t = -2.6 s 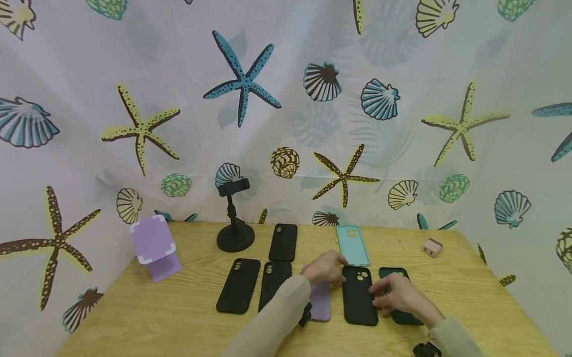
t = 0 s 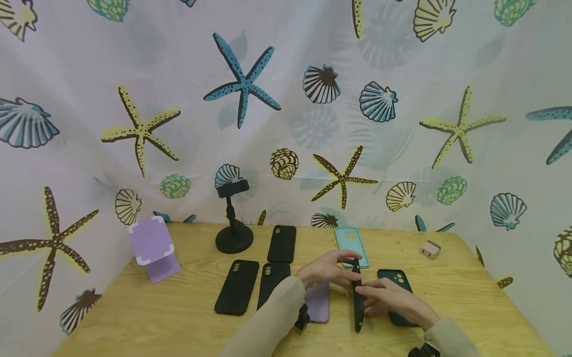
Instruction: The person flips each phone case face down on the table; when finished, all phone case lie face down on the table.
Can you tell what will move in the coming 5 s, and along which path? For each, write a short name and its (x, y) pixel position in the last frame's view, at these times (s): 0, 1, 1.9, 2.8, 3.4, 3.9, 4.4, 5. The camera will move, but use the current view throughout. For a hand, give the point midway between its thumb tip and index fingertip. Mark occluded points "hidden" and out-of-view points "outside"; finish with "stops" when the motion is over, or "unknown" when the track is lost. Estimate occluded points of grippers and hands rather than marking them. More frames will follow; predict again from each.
left hand: (338, 257) (331, 267) (327, 267) (328, 257) (322, 246) (320, 248) (320, 247) (317, 236)
right hand: (335, 276) (346, 270) (343, 278) (341, 267) (344, 249) (343, 249) (339, 248) (327, 246)

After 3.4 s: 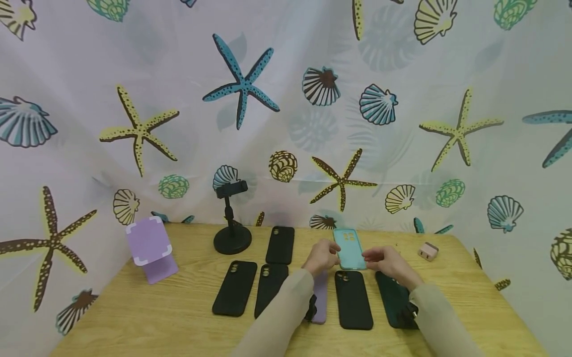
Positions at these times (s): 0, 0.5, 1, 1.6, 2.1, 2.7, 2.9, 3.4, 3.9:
light blue phone case: (349, 249) (349, 248) (347, 248) (340, 242) (342, 239) (347, 239) (345, 241) (345, 244) (347, 249)
right hand: (342, 251) (341, 251) (337, 250) (325, 248) (322, 241) (324, 240) (327, 239) (336, 243) (339, 247)

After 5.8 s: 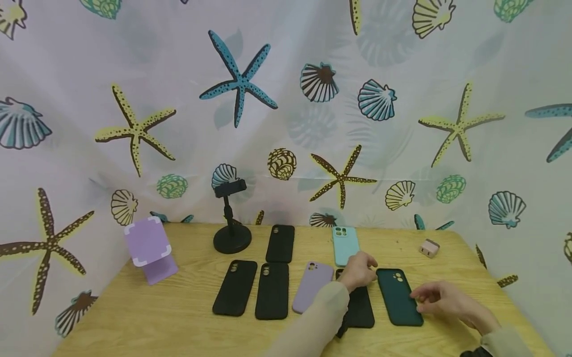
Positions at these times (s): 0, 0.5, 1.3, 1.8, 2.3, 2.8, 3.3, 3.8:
left hand: (353, 260) (354, 264) (355, 268) (361, 260) (361, 257) (364, 252) (367, 255) (371, 271)
right hand: (385, 289) (387, 301) (388, 305) (384, 296) (376, 289) (371, 277) (370, 276) (379, 271)

